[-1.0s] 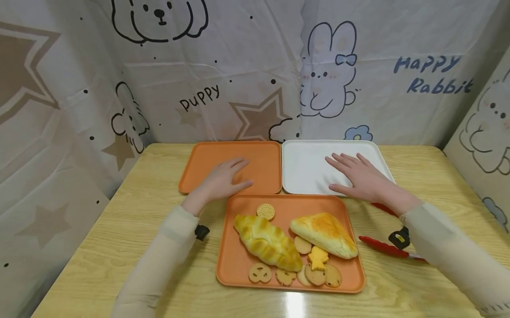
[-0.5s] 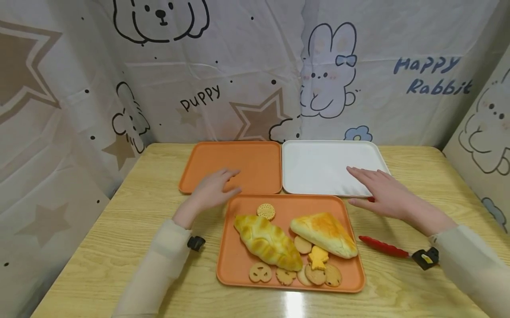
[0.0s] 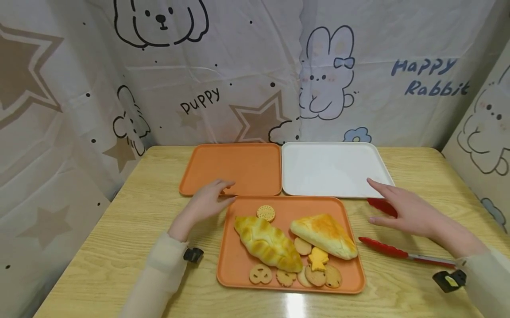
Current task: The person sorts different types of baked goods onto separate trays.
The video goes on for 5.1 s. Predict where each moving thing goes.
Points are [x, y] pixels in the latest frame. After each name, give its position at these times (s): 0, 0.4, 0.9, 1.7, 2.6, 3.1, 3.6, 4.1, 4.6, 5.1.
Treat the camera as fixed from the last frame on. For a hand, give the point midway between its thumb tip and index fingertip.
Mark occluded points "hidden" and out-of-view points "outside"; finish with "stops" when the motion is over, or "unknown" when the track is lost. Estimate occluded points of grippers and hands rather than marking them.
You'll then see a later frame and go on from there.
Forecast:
red-tipped metal tongs: [414, 246] [414, 246] [414, 246] [417, 242] [388, 250] [369, 241] [361, 232] [343, 209] [322, 188] [305, 175]
triangular pastry: [324, 235] [324, 235] [324, 235] [324, 235] [324, 235] [322, 230] [319, 220] [305, 197] [289, 179] [276, 164]
left hand: [236, 190] [233, 200] [231, 210] [231, 215] stops
right hand: [362, 198] [379, 210] [407, 228] [416, 242] [388, 242] [377, 236] [372, 228] [352, 207] [331, 189] [313, 175]

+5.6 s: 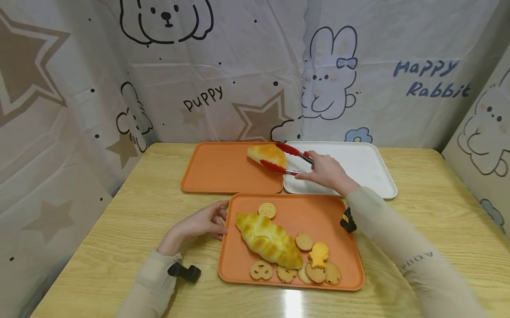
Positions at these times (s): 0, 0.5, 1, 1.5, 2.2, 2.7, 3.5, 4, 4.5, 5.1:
red-tipped metal tongs: [295, 163] [287, 163] [289, 163] [296, 167] [309, 184] [312, 200] [306, 233] [304, 241] [302, 241] [300, 218]
croissant: [269, 240] [269, 240] [269, 240] [269, 240] [269, 240] [269, 240] [269, 240] [269, 240] [267, 236] [267, 214]
right hand: [299, 165] [291, 166] [293, 166] [301, 169] [315, 186] [319, 202] [316, 235] [313, 241] [311, 240] [310, 221]

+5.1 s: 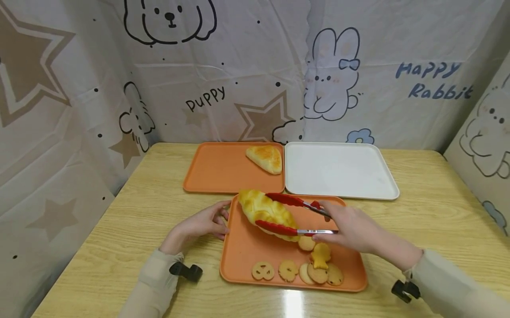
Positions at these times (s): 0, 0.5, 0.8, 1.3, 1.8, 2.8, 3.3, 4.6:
red-tipped metal tongs: [302, 218] [286, 196] [278, 187] [267, 179] [261, 171] [270, 173] [290, 188] [301, 216]
croissant: [269, 214] [258, 193] [252, 184] [243, 176] [240, 169] stops
right hand: [312, 222] [295, 199] [287, 192] [275, 182] [267, 173] [277, 178] [298, 192] [311, 221]

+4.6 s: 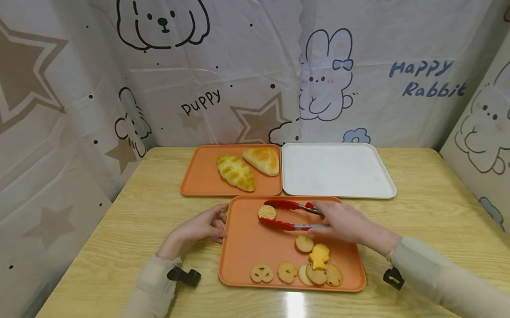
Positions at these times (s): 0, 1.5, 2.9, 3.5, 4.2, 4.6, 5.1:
red-tipped metal tongs: [298, 217] [325, 183] [321, 163] [324, 165] [331, 186] [335, 200] [339, 216]
round waffle-pattern cookie: [267, 213] [297, 174] [301, 154] stops
right hand: [309, 221] [334, 190] [326, 167] [329, 170] [339, 193] [343, 208] [348, 223]

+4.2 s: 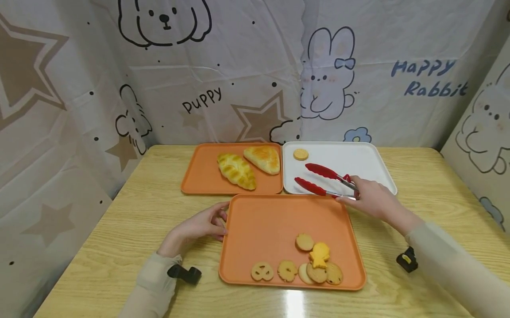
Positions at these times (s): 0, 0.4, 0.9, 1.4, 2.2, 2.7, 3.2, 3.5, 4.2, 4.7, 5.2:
red-tipped metal tongs: [332, 185] [336, 199] [340, 215] [342, 234] [339, 240] [334, 227] [335, 217] [342, 212] [339, 210] [341, 211] [351, 201]
round swirl cookie: [304, 241] [304, 241] [304, 241] [304, 241] [304, 241] [299, 229] [302, 215] [301, 216] [309, 205] [311, 210] [317, 199]
right hand: [340, 192] [344, 207] [349, 222] [353, 239] [348, 241] [343, 231] [345, 220] [350, 217] [349, 217] [351, 216] [361, 206]

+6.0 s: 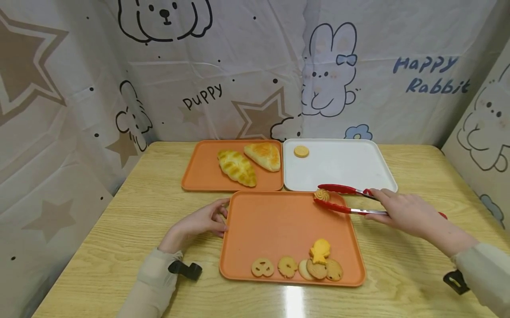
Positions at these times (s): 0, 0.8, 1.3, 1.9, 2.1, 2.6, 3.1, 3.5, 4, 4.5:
red-tipped metal tongs: [354, 201] [337, 176] [329, 171] [327, 170] [330, 170] [344, 185] [355, 209] [361, 226] [360, 247] [356, 243]
round swirl cookie: [322, 195] [309, 168] [302, 163] stops
right hand: [364, 205] [346, 185] [337, 180] [335, 179] [339, 179] [354, 195] [365, 217] [370, 231] [369, 244] [365, 240]

